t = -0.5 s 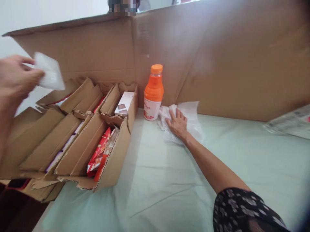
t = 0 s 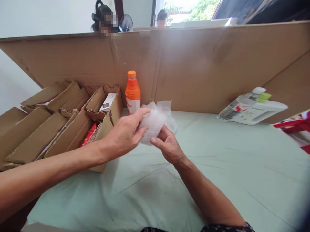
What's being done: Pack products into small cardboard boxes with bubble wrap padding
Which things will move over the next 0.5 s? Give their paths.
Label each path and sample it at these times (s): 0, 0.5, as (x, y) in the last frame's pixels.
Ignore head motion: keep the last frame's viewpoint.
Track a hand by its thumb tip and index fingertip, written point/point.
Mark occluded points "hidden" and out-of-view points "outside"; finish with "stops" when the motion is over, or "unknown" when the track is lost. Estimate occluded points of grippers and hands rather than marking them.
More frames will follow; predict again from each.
left hand: (146, 128)/(153, 112) (125, 174)/(126, 162)
right hand: (153, 138)/(148, 121) (159, 116)/(160, 111)

